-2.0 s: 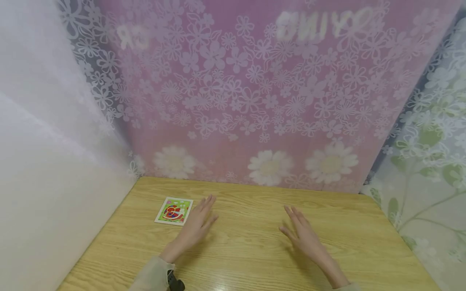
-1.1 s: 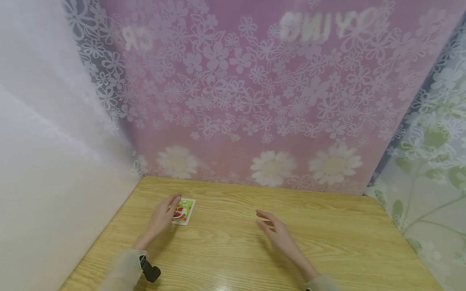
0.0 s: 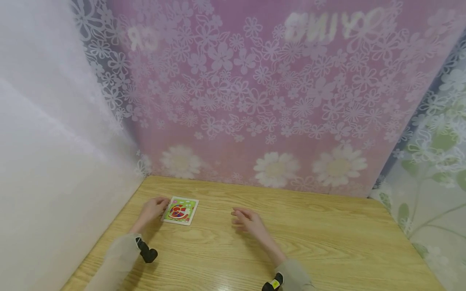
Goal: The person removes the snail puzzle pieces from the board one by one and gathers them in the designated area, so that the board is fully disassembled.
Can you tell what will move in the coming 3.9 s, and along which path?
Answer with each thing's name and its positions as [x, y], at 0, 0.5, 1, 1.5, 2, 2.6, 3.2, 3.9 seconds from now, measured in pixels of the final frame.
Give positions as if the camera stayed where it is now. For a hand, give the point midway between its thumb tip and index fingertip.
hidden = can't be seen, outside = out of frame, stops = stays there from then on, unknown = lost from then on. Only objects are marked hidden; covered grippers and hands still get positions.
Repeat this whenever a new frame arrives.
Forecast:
snail puzzle board: [181, 211] [185, 212] [190, 214] [197, 218] [202, 218] [209, 220] [217, 222] [225, 224]
green corner puzzle piece: [191, 205] [195, 206] [201, 209] [208, 211] [213, 212] [219, 213] [227, 215] [235, 216]
green edge puzzle piece with red spot: [183, 204] [188, 205] [194, 207] [200, 210] [204, 210] [211, 212] [218, 214] [227, 215]
green and pink corner puzzle piece: [176, 204] [181, 204] [187, 206] [192, 209] [196, 209] [203, 211] [210, 213] [218, 215]
left hand: [174, 200] [179, 201] [185, 203] [191, 206] [194, 207] [200, 209] [207, 211] [216, 213]
right hand: [240, 209] [231, 212] [224, 213] [221, 214] [226, 214] [233, 214] [243, 216] [251, 217]

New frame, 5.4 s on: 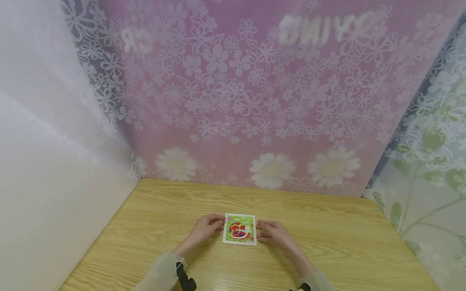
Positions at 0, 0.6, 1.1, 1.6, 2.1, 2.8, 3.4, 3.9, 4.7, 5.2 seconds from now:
snail puzzle board: [240, 230] [247, 232] [253, 233] [257, 236] stops
green corner puzzle piece: [248, 221] [255, 224] [262, 225] [265, 228] stops
green edge puzzle piece with red spot: [240, 221] [247, 223] [253, 224] [257, 226] stops
green and pink corner puzzle piece: [231, 221] [238, 222] [244, 224] [247, 225] stops
left hand: [229, 220] [236, 223] [243, 226] [246, 228] [245, 229] [243, 224] [254, 236] [257, 242] stops
right hand: [264, 223] [271, 225] [278, 227] [282, 229] [282, 232] [283, 231] [285, 223] [281, 220] [275, 221] [271, 227]

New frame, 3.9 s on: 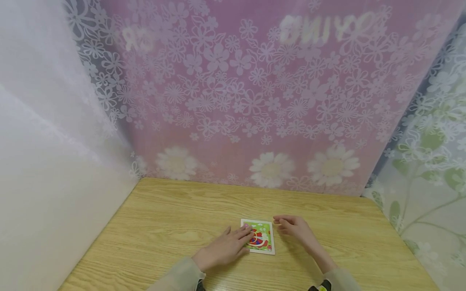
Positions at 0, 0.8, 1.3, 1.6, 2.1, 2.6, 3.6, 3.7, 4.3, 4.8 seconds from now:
green corner puzzle piece: [266, 229] [266, 229] [267, 227] [266, 228] [266, 227] [269, 223] [300, 221] [306, 221] [330, 223] [336, 230]
right hand: [281, 219] [275, 220] [271, 226] [271, 228] [270, 222] [275, 217] [305, 215] [311, 215] [335, 218] [340, 225]

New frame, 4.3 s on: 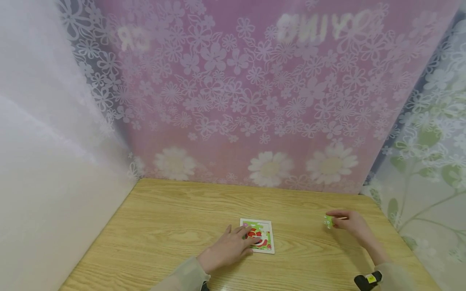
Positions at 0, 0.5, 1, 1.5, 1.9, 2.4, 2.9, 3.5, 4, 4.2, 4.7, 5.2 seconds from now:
green corner puzzle piece: [328, 221] [334, 228] stops
right hand: [334, 216] [339, 223] [336, 223] [334, 218] [319, 213] [298, 210] [279, 212] [268, 220] [266, 222] [265, 222] [262, 223] [261, 222]

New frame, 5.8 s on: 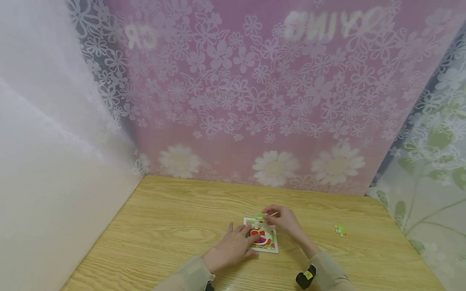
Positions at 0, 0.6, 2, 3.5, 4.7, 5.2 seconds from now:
green edge puzzle piece with red spot: [261, 217] [274, 216] [319, 212] [320, 225] hidden [320, 226]
right hand: [268, 214] [279, 212] [325, 208] [324, 216] [292, 209] [276, 211]

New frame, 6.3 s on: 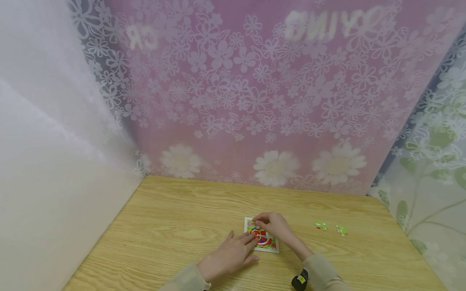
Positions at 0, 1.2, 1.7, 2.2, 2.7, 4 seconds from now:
green and pink corner puzzle piece: [251, 225] [251, 225] [252, 224] [251, 223] [259, 222] [297, 218]
right hand: [259, 221] [259, 219] [259, 220] [258, 217] [264, 214] [303, 210]

